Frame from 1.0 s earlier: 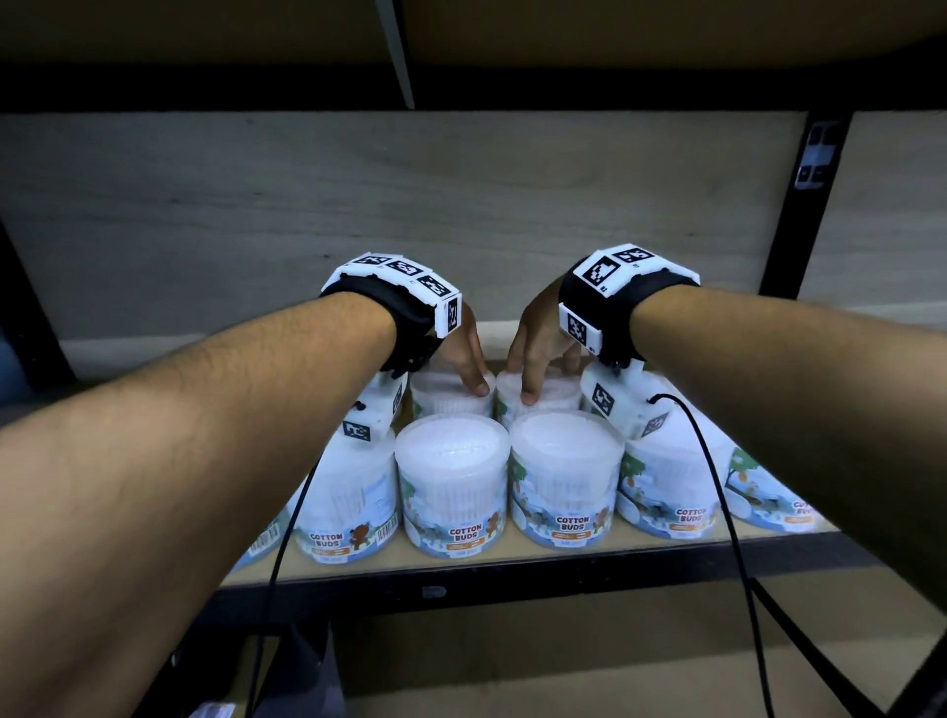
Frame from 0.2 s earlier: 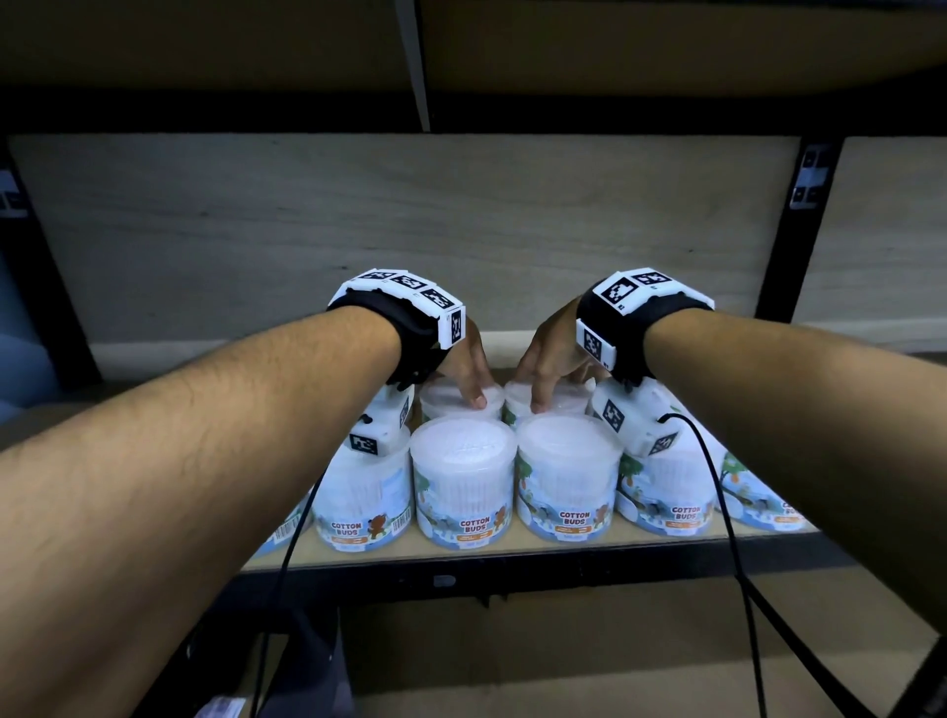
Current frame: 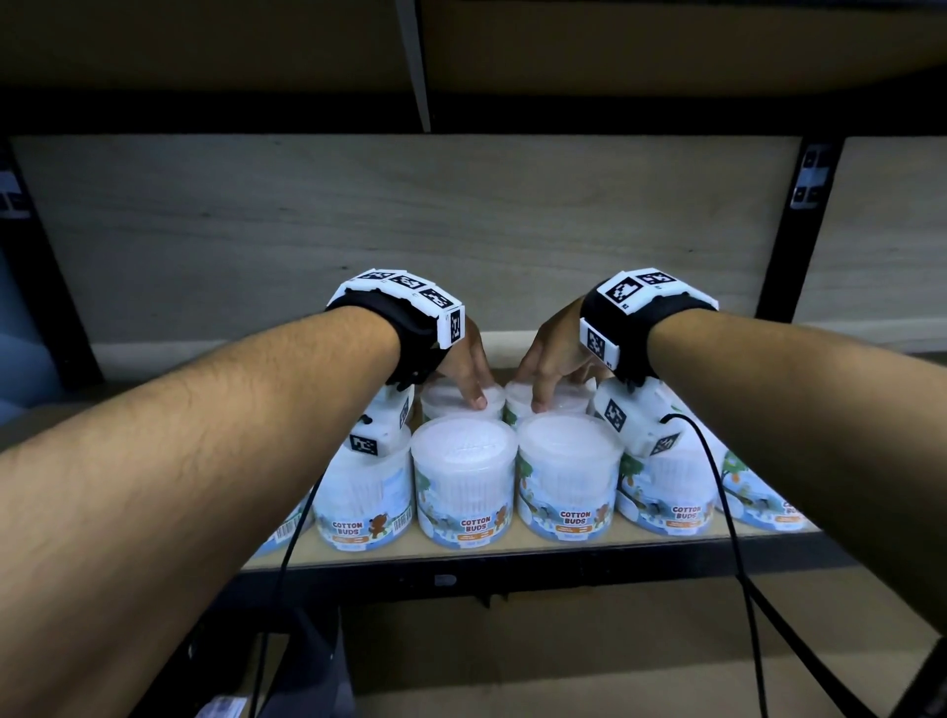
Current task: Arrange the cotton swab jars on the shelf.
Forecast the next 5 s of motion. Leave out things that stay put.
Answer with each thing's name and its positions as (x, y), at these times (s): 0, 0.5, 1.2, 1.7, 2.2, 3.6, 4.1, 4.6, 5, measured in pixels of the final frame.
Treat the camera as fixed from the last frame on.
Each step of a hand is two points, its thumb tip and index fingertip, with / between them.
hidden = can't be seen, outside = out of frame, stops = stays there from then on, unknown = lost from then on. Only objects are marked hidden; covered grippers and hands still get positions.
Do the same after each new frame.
left hand: (482, 401)/(494, 386) (484, 397)/(496, 382) (384, 352)/(395, 323) (308, 344)/(324, 312) (301, 393)/(325, 349) (321, 383)/(321, 357) (294, 391)/(314, 370) (310, 398)/(299, 375) (322, 381)/(299, 367)
right hand: (542, 406)/(533, 393) (541, 403)/(537, 391) (465, 351)/(472, 335) (374, 318)/(396, 309) (323, 368)/(364, 335) (342, 375)/(363, 349) unknown

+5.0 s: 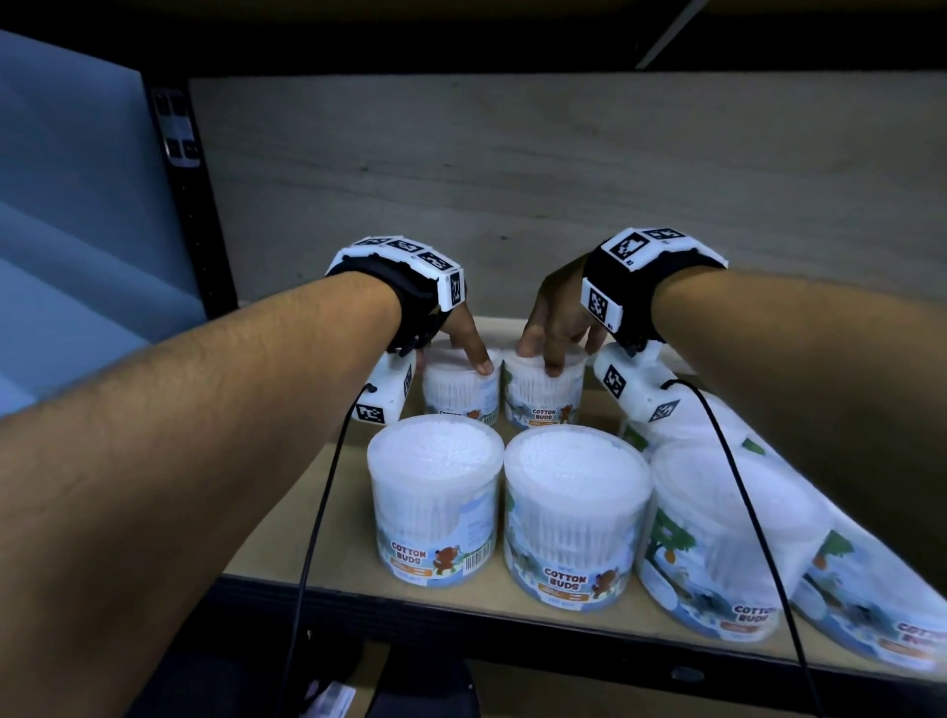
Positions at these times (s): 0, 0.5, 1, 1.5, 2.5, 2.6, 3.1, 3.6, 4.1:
clear cotton buds jar: (460, 385) (459, 387) (461, 387) (462, 391) (465, 401) (467, 400) (466, 403) (465, 401) (497, 414)
clear cotton buds jar: (543, 388) (543, 389) (547, 391) (552, 397) (570, 410) (573, 408) (577, 411) (576, 408) (602, 414)
left hand: (486, 369)/(452, 349) (490, 379)/(450, 358) (490, 388)/(446, 361) (491, 393)/(448, 367) (497, 421)/(452, 393) (498, 420)/(452, 394) (498, 425)/(449, 397) (495, 413)/(451, 399) (522, 342)/(518, 355)
right hand: (559, 370)/(529, 350) (527, 369)/(526, 345) (532, 381)/(530, 353) (539, 387)/(535, 361) (540, 407)/(558, 382) (539, 412)/(555, 385) (548, 409)/(579, 392) (570, 373)/(575, 360) (703, 335)/(634, 353)

